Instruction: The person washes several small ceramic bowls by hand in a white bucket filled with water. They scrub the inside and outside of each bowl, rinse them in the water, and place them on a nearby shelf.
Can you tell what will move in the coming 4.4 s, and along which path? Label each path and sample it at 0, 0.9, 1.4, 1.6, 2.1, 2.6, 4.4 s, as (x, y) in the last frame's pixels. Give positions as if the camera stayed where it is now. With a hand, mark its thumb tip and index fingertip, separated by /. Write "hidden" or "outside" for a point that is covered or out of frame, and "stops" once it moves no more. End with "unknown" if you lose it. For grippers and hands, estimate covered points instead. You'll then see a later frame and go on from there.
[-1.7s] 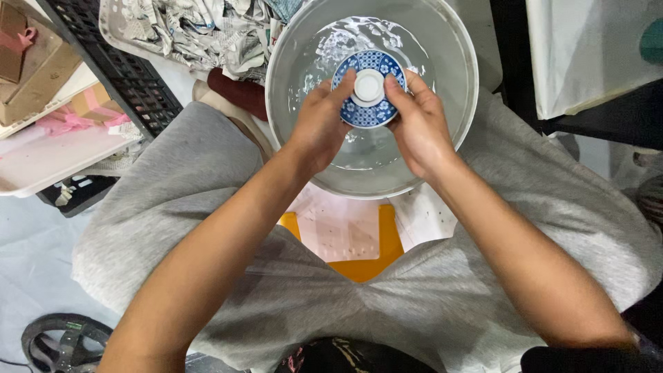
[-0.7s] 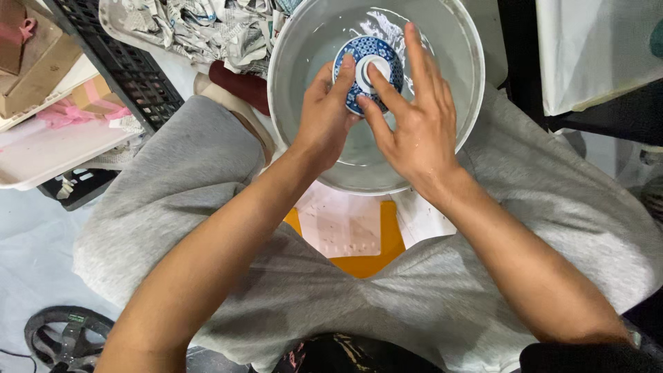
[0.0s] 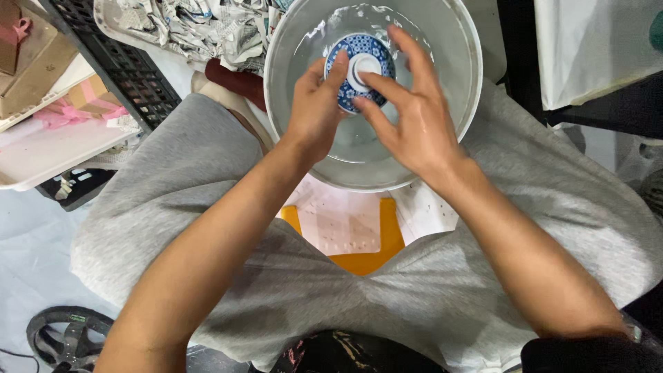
blue and white patterned ceramic bowl: (359, 73) (353, 97) (347, 115) (350, 119) (352, 126) (355, 97) hidden
left hand: (340, 55)/(354, 61) (343, 64)/(332, 72) (339, 100)/(343, 85) (334, 110)/(348, 98) (332, 124)/(327, 116) (334, 95)/(331, 87) unknown
right hand: (362, 102)/(369, 79) (364, 93)/(366, 87) (341, 135)/(350, 108) (359, 130)/(371, 92) (369, 121)/(368, 114) (374, 93)/(373, 83) unknown

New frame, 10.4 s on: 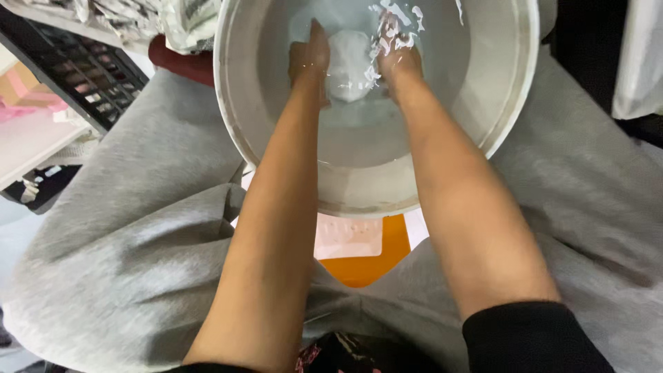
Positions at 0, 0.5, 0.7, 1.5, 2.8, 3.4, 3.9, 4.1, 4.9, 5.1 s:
blue and white patterned ceramic bowl: (350, 65) (357, 43) (361, 40) (363, 38) (384, 111) (357, 87) (363, 99) (392, 106) (374, 87) (377, 72)
left hand: (321, 17)/(318, 43) (346, 43)/(341, 17) (349, 47)/(347, 24) (343, 63)/(349, 14) (369, 106)/(383, 60) (341, 58)/(356, 43) (339, 37)/(373, 54) (380, 58)/(406, 62) (357, 28)/(365, 50) (345, 20)/(356, 38)
right hand: (383, 30)/(381, 42) (366, 42)/(372, 21) (374, 38)/(378, 21) (373, 57)/(382, 12) (400, 79)/(388, 75) (339, 165)/(359, 82) (364, 128)/(363, 107) (424, 61)/(403, 91) (369, 123)/(392, 67) (369, 108)/(387, 79)

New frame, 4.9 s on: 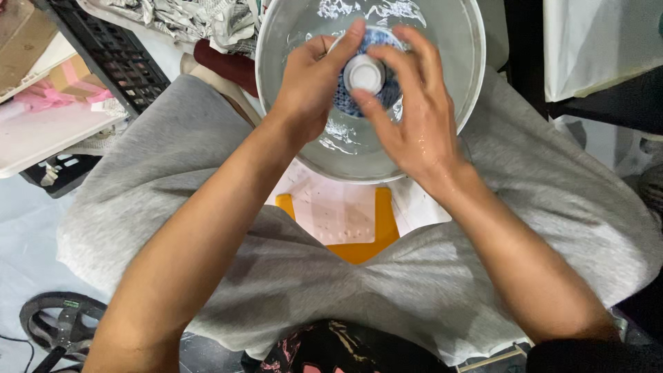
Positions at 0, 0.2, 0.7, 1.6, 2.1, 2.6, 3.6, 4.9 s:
blue and white patterned ceramic bowl: (368, 73) (370, 62) (371, 64) (372, 86) (383, 52) (385, 109) (351, 107) (367, 30)
left hand: (356, 28)/(361, 50) (347, 22)/(355, 39) (348, 25)/(359, 40) (372, 40)/(373, 59) (348, 32)/(370, 29) (388, 142)/(372, 82) (335, 101)/(333, 90) unknown
right hand: (363, 93)/(380, 50) (364, 84)/(377, 61) (372, 88)/(386, 78) (396, 63)/(391, 76) (411, 54)/(400, 33) (401, 62)/(385, 79) (369, 107)/(375, 85) (415, 23)/(409, 35)

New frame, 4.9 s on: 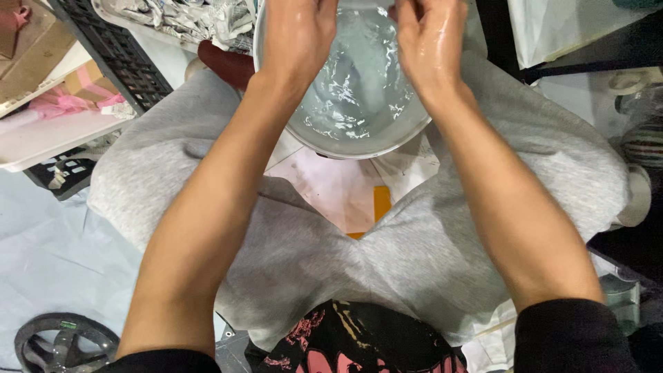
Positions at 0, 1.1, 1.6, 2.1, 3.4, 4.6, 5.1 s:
blue and white patterned ceramic bowl: (363, 3) hidden (364, 46) (362, 50) (361, 64) (370, 31) outside

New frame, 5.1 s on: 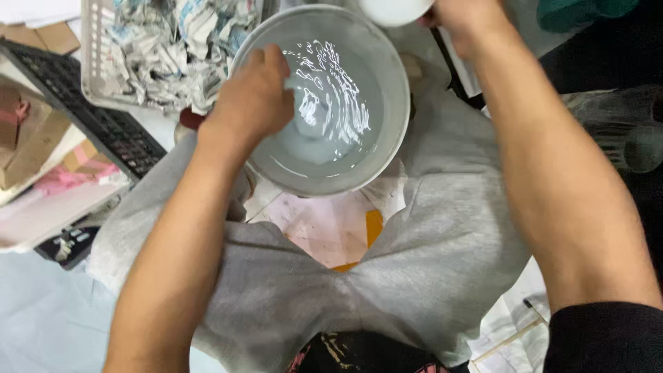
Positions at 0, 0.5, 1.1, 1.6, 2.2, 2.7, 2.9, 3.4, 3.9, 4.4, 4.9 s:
left hand: (285, 92)/(279, 64) (377, 111)/(413, 55) (325, 151)/(329, 119) (314, 141)/(315, 119) (313, 124)/(303, 116) (304, 82)/(305, 101) (306, 85)/(310, 99) (295, 95)/(305, 112) (288, 97)/(290, 121) (298, 96)/(297, 113) (291, 94)/(295, 97)
right hand: outside/(398, 3) outside unknown

